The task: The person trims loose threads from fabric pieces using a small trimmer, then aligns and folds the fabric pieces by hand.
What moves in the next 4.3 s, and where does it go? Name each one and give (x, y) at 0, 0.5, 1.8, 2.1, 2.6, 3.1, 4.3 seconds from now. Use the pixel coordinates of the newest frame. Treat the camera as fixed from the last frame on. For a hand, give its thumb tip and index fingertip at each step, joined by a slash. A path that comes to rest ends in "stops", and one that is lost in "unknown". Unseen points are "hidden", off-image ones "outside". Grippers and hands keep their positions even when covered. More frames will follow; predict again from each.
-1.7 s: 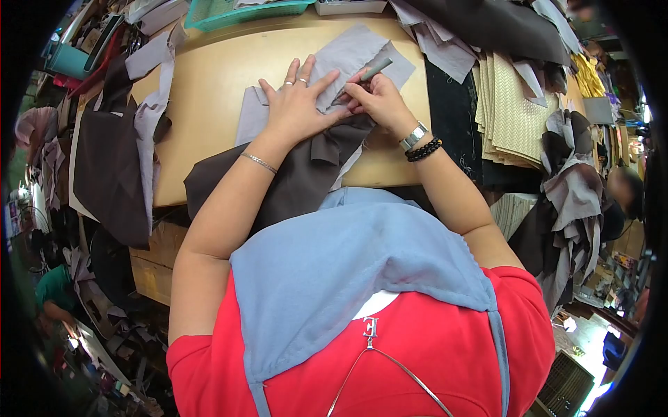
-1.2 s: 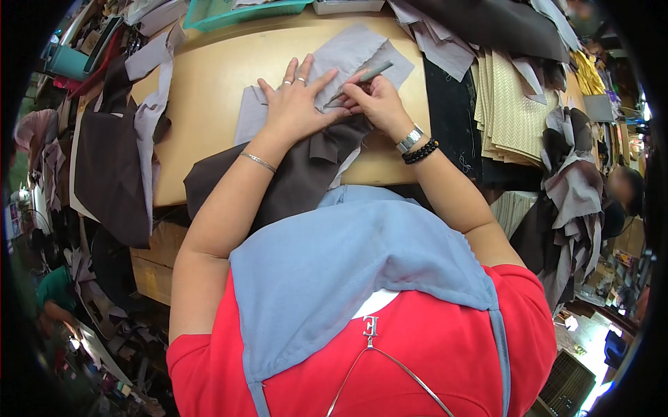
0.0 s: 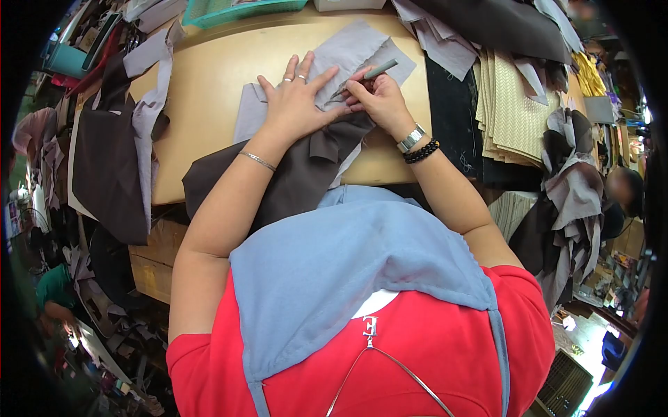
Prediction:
left hand: (341, 112)/(335, 71) (343, 114)/(335, 70) (333, 121)/(323, 81) stops

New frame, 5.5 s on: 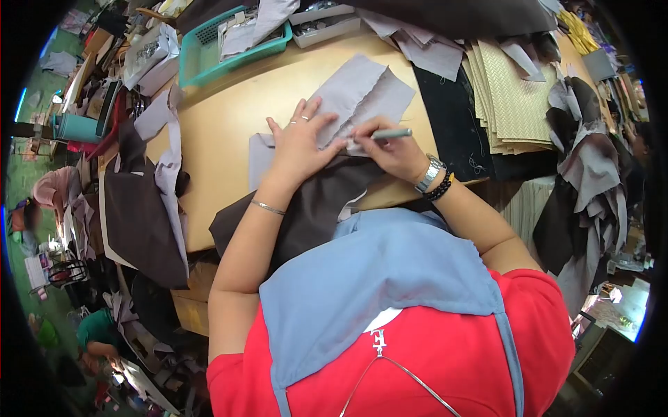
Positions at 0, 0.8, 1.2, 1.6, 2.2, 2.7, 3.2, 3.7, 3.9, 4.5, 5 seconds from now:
grey thread trimmer: (382, 134) (381, 117) (376, 118) (374, 115) (383, 94) (404, 73) (392, 88) stops
left hand: (344, 143)/(333, 119) (355, 141)/(337, 103) (357, 142)/(345, 100) (360, 143)/(337, 98) (361, 145)/(336, 98) unknown
right hand: (359, 142)/(357, 137) (359, 124)/(359, 118) (359, 125)/(360, 118) (356, 123)/(359, 117) (368, 97)/(369, 94) (385, 75)/(386, 75) (372, 92)/(374, 90) (370, 96)/(371, 94) (370, 96)/(373, 94) (371, 94)/(374, 90) (371, 92)/(374, 89)

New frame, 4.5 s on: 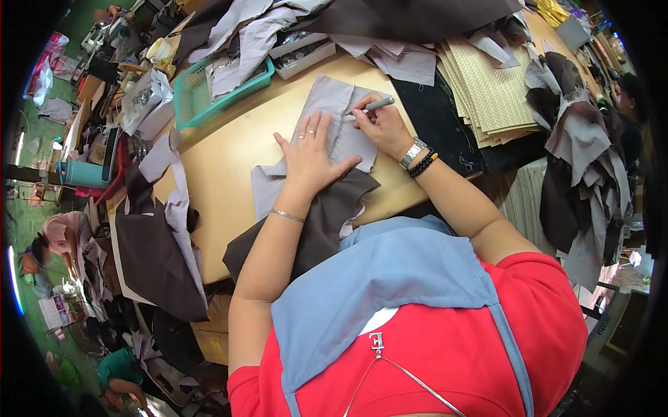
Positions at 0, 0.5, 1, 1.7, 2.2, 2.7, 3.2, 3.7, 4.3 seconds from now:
grey thread trimmer: (372, 106) (372, 105) (371, 106) (372, 102) (374, 89) (390, 71) (423, 89) stops
left hand: (356, 160)/(327, 116) (357, 161)/(336, 119) (358, 161)/(337, 120) (359, 162)/(338, 118) (357, 162)/(327, 119) (357, 164)/(326, 120) (334, 119)/(336, 105) (325, 115)/(332, 98) (326, 113)/(334, 101)
right hand: (354, 113)/(357, 109) (354, 112)/(356, 108) (354, 112)/(357, 108) (357, 109)/(360, 103) (359, 92)/(361, 92) (374, 72)/(377, 73) (416, 98)/(417, 82) (361, 107)/(355, 98) (362, 106)/(345, 97)

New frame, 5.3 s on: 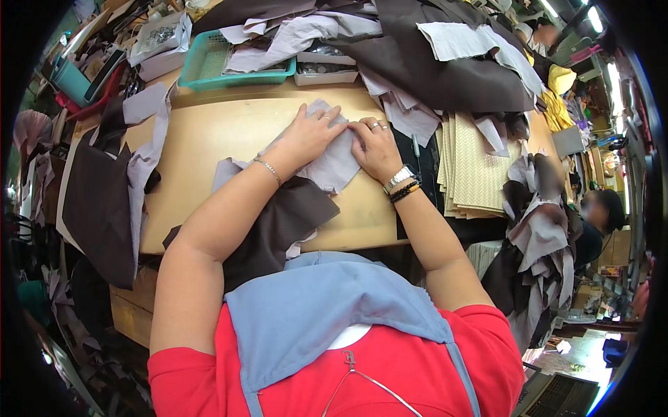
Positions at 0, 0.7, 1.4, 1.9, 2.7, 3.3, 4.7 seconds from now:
lavender and dark brown sewn fabric piece: (287, 182) (287, 181) (283, 184) (284, 191) (281, 199) stops
left hand: (324, 135)/(341, 123) (317, 145)/(332, 137) (305, 167)/(312, 161) (293, 189)/(302, 173) (283, 204)/(291, 186) (284, 187)/(279, 182) (284, 186)/(276, 187)
right hand: (357, 139)/(353, 126) (356, 141)/(348, 125) (353, 148)/(336, 135) (348, 153)/(331, 141) (337, 174)/(314, 158) (322, 187)/(305, 178) (303, 191)/(298, 186)

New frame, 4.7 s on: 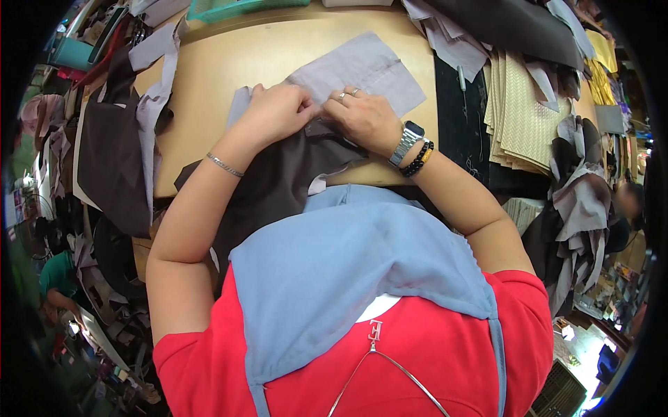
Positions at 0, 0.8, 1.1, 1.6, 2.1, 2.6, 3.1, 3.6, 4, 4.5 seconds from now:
left hand: (312, 111)/(302, 113) (307, 109)/(300, 113) (306, 109)/(299, 115) (304, 111)/(298, 116) (304, 109)/(298, 115) (294, 115)/(293, 113) (287, 132)/(298, 127) (290, 135)/(311, 123) (294, 138)/(314, 124) (295, 140)/(314, 123)
right hand: (334, 116)/(328, 111) (320, 119)/(324, 110) (321, 119)/(322, 111) (323, 122)/(321, 113) (323, 120)/(317, 113) (329, 127)/(311, 117) (333, 131)/(313, 123) (348, 127)/(327, 115) (330, 116)/(322, 108) (320, 113)/(324, 108)

